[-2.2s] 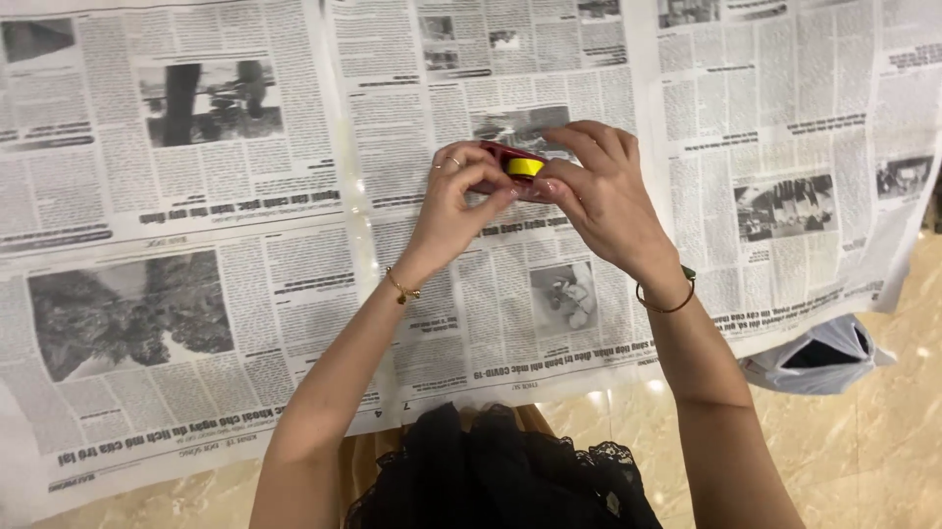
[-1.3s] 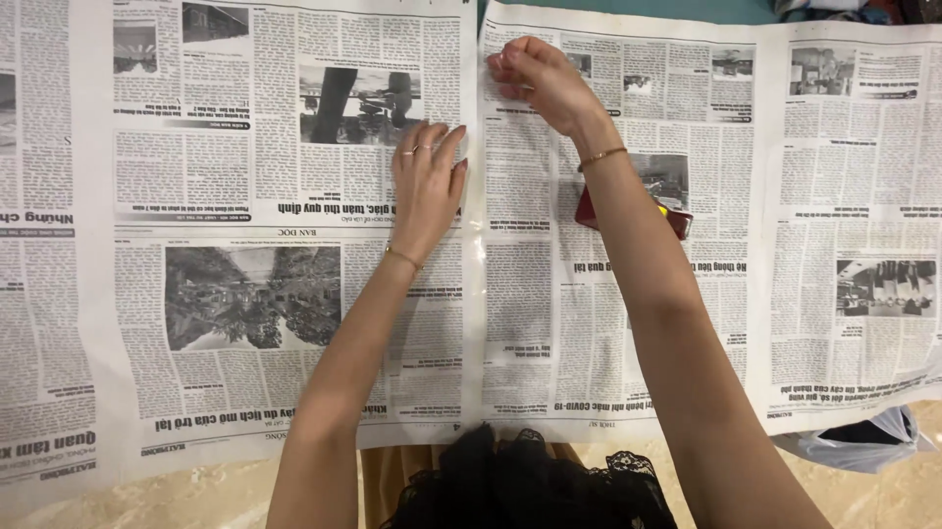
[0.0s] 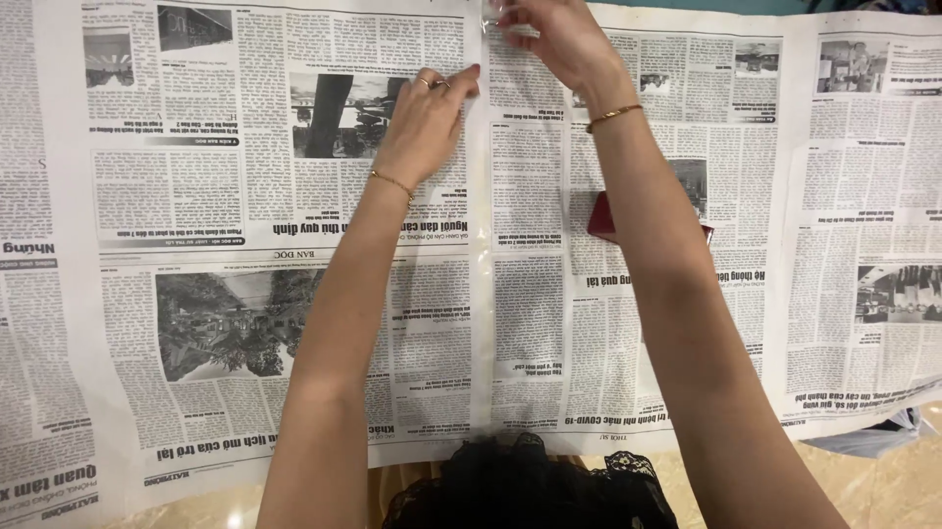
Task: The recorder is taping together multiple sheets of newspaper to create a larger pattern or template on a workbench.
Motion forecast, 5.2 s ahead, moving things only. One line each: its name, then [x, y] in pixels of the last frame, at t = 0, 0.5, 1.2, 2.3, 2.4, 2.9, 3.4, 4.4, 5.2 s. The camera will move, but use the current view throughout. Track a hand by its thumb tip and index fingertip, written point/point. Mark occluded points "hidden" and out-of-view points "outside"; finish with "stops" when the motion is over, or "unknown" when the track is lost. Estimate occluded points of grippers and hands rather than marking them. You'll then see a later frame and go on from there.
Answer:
red tape dispenser with yellow roll: [606, 217] [606, 217] [606, 217] [632, 226] [636, 227] [627, 222] [633, 222] [656, 234] [656, 234]
strip of clear tape: [487, 26] [485, 109] [482, 125] [461, 129] [461, 129] [461, 129] [461, 129] [461, 129] hidden
strip of clear tape: hidden hidden hidden hidden hidden hidden [663, 235] [663, 236] [487, 147]
left hand: [456, 112]/[479, 72] [461, 116]/[477, 74] [488, 149]/[477, 63] [613, 249]/[631, 159] [624, 262]/[653, 175] [615, 252]/[648, 170] [616, 255]/[649, 171] [637, 246]/[625, 233] [483, 166]/[486, 155]
right hand: outside/[509, 6] [487, 113]/[488, 113] [481, 127]/[486, 106] [671, 217]/[670, 207] [668, 221]/[667, 214] [687, 228]/[685, 226] [666, 244]/[664, 252] [714, 243]/[681, 235] [498, 139]/[500, 111]

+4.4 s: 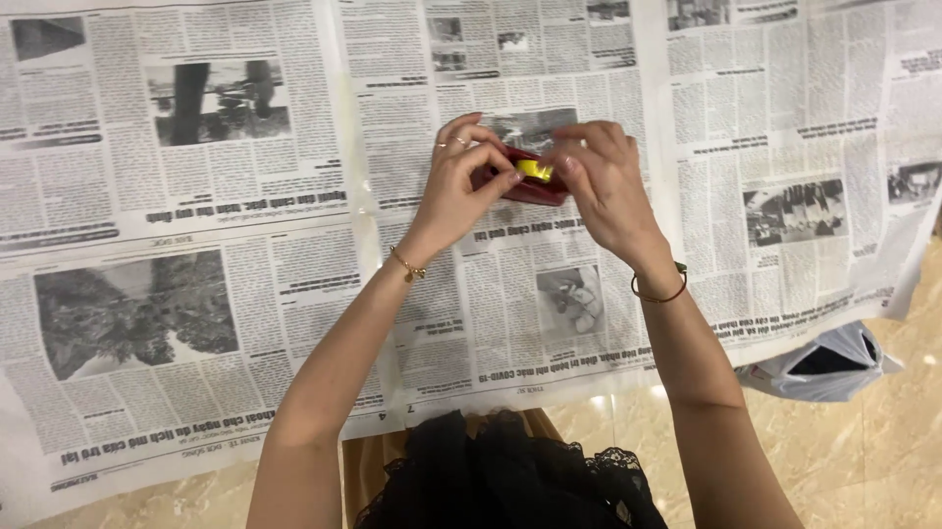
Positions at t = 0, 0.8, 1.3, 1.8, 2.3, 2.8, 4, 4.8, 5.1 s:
red tape dispenser with yellow roll: [530, 176] [530, 176] [530, 176] [530, 176] [530, 176] [530, 176] [530, 176] [530, 176] [506, 178]
strip of clear tape: [533, 169] [347, 112] [333, 95] [335, 14] outside [347, 36] [350, 43] [309, 41] [309, 41]
left hand: [521, 188]/[508, 179] [366, 137]/[369, 128] [350, 123]/[356, 116] [353, 113]/[321, 79] [354, 95]/[344, 61] [346, 100]/[338, 58] [347, 98]/[361, 77] [379, 97]/[359, 63] [510, 204]/[502, 141]
right hand: [561, 156]/[543, 162] [370, 108]/[369, 84] [360, 96]/[359, 69] [355, 37]/[362, 49] outside [361, 9]/[373, 51] [357, 48]/[379, 18] [532, 146]/[529, 143] [534, 169]/[538, 167]

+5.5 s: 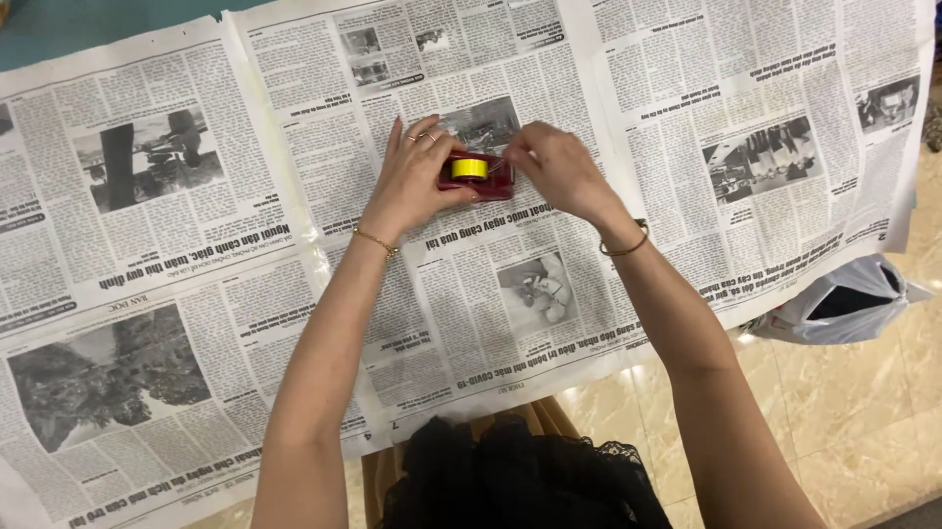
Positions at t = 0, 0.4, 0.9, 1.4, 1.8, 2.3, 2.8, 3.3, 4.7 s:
strip of clear tape: hidden [511, 177] [511, 178] [508, 178] [523, 185] [406, 166] [291, 94] [274, 38] [274, 46]
left hand: [478, 205]/[463, 155] [480, 210]/[463, 162] [478, 210]/[461, 163] [479, 209]/[460, 161] [481, 196]/[463, 138] [415, 174]/[408, 177] [302, 162]/[300, 133] [299, 119]/[280, 97] [289, 131]/[273, 87]
right hand: [511, 157]/[518, 160] [517, 181]/[519, 189] [517, 188]/[517, 195] [526, 185]/[519, 184] [551, 178]/[529, 189] [487, 133]/[483, 89] [302, 80]/[308, 81] [276, 31]/[286, 38] [261, 31]/[283, 18]

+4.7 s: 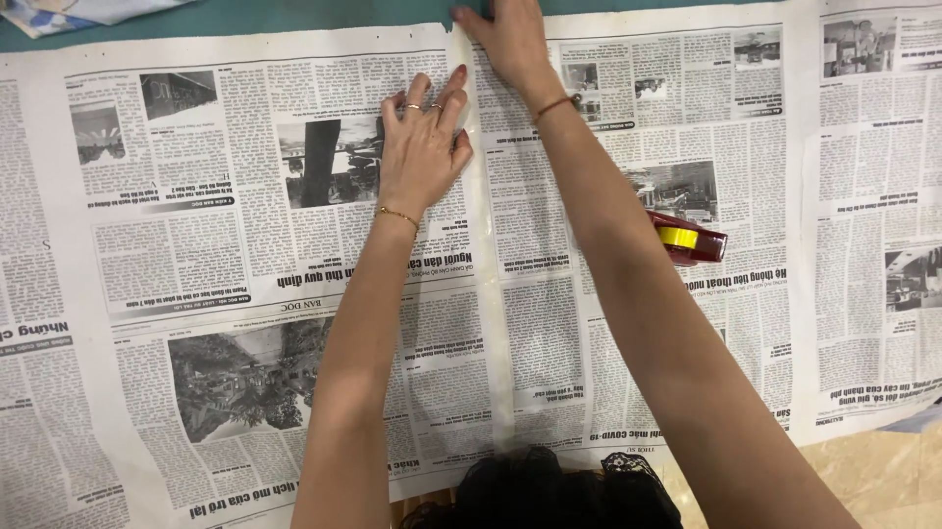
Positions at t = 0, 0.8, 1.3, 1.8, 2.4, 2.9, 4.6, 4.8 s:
red tape dispenser with yellow roll: [676, 240] [650, 261] [486, 18] hidden hidden hidden [352, 86] [352, 86]
large sheet of joined newspapers: [486, 257] [486, 257] [486, 257] [486, 257] [483, 300] [486, 292] [369, 252] [396, 272]
strip of clear tape: [462, 35] [464, 57] hidden hidden hidden hidden hidden hidden
left hand: [460, 136]/[462, 89] [458, 148]/[455, 117] [455, 149]/[445, 120] [469, 153]/[460, 122] [479, 186]/[462, 138] [263, 520]/outside unknown
right hand: [452, 15]/[478, 5] [628, 297]/[652, 225] [513, 73]/[518, 4] unknown

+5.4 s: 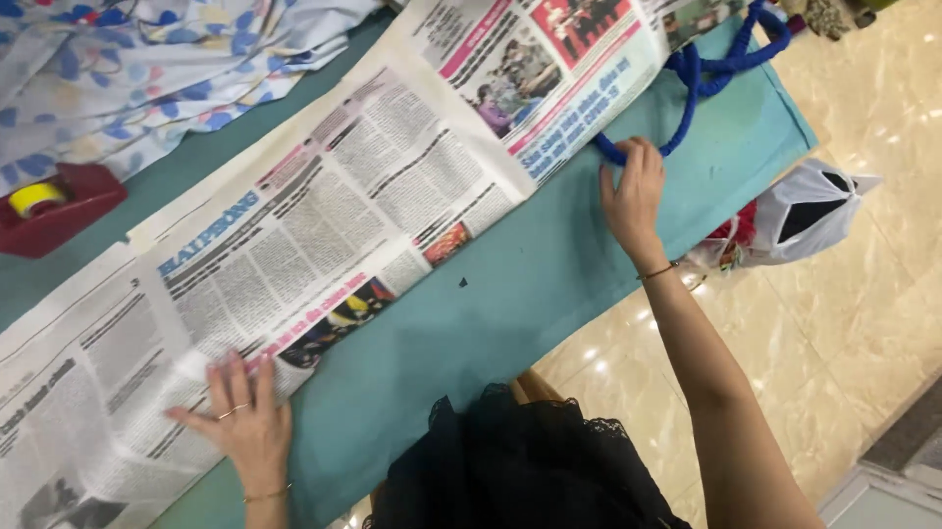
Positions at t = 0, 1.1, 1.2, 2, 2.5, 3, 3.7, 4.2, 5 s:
large sheet of joined newspapers: [199, 323] [230, 394] [203, 406] [252, 415] [258, 372] [294, 380] [329, 364] [351, 342] [370, 379]
blue floral fabric pouch: hidden [412, 84] [412, 84] [412, 84] [397, 87] [402, 62] [453, 47] stops
left hand: [280, 394]/[266, 361] outside outside outside outside outside outside outside outside
right hand: [603, 168]/[618, 142] [761, 54]/[736, 64] [711, 95]/[686, 106] [760, 125]/[771, 129] [395, 143]/[389, 85] [365, 88]/[356, 79] [621, 199]/[651, 165] [727, 221]/[720, 227] [729, 170]/[735, 164]

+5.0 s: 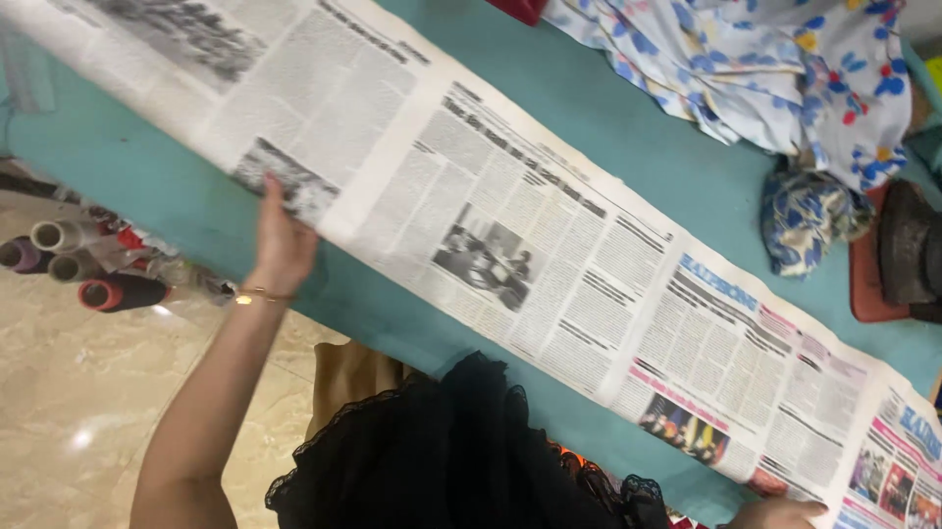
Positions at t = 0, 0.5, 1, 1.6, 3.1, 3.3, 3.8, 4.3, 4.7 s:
large sheet of joined newspapers: [537, 264] [595, 260] [583, 236] [586, 245] [603, 256] [606, 259] [605, 283] stops
left hand: [270, 173]/[304, 165] [251, 134]/[248, 130] [161, 32]/[154, 39] [170, 49]/[149, 52] outside outside outside [257, 129]/[228, 70] [266, 179]/[224, 71]
right hand: [821, 498]/[816, 501] [460, 281]/[473, 237] [355, 247]/[362, 197] [354, 247]/[364, 200] [278, 50]/outside [278, 50]/outside [285, 56]/[283, 6] [282, 64]/[280, 21] [293, 59]/[296, 17]

